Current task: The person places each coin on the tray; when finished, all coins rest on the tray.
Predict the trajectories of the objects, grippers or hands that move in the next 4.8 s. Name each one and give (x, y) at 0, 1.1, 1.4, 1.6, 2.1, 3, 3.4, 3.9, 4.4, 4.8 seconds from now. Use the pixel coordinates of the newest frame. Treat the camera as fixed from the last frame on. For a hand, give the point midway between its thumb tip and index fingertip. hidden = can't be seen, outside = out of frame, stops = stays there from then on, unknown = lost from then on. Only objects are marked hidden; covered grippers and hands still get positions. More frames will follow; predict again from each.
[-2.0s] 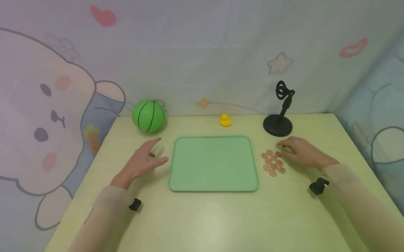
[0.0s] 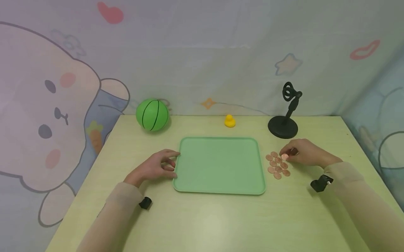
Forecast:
copper coin: (285, 157) (236, 149) (223, 149) (218, 149) (211, 150) stops
right hand: (276, 156) (232, 147) (219, 148) (215, 148) (209, 149) (211, 147) (229, 148) (257, 147) (269, 151) (268, 153)

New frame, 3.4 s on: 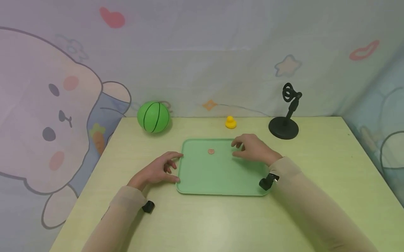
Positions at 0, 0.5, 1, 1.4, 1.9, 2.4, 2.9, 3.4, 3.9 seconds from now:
right hand: (229, 149) (258, 148) (270, 151) (269, 154) (269, 153) (270, 153) stops

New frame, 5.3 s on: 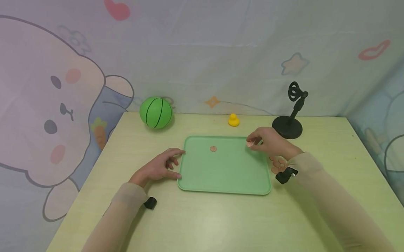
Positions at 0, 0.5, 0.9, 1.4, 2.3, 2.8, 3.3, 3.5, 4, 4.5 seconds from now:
copper coin: (250, 144) (236, 146) (229, 148) (225, 148) stops
right hand: (244, 144) (231, 147) (226, 149) (222, 148) (220, 148) (220, 148) (229, 146) (237, 145) (262, 145) (267, 154)

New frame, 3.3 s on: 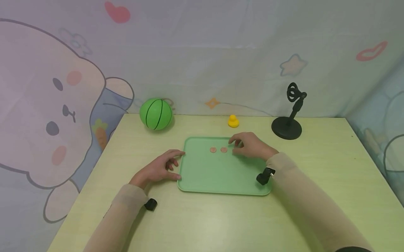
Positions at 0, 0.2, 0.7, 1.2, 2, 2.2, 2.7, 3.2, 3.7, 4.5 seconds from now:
right hand: (228, 146) (236, 146) (262, 146) (266, 155) (265, 155) (265, 154) (266, 154) stops

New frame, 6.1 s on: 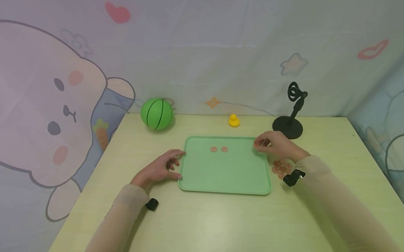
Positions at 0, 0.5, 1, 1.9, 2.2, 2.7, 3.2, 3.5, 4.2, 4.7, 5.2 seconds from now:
copper coin: (256, 146) (242, 147) (236, 149) stops
right hand: (250, 146) (236, 147) (231, 149) (232, 148) (239, 145) (258, 144) (273, 153) (274, 156) stops

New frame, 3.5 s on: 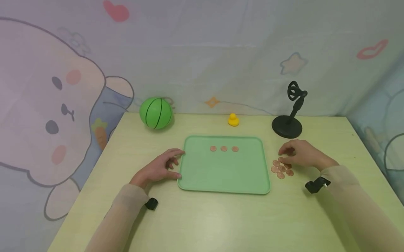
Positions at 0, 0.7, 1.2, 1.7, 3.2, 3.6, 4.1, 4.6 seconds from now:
copper coin: (282, 159) (281, 158) (281, 157) (281, 158) (283, 156) (283, 156) (278, 150) (261, 149)
right hand: (273, 156) (273, 155) (274, 156) (275, 156) (274, 154) (274, 155) (270, 149) (254, 147)

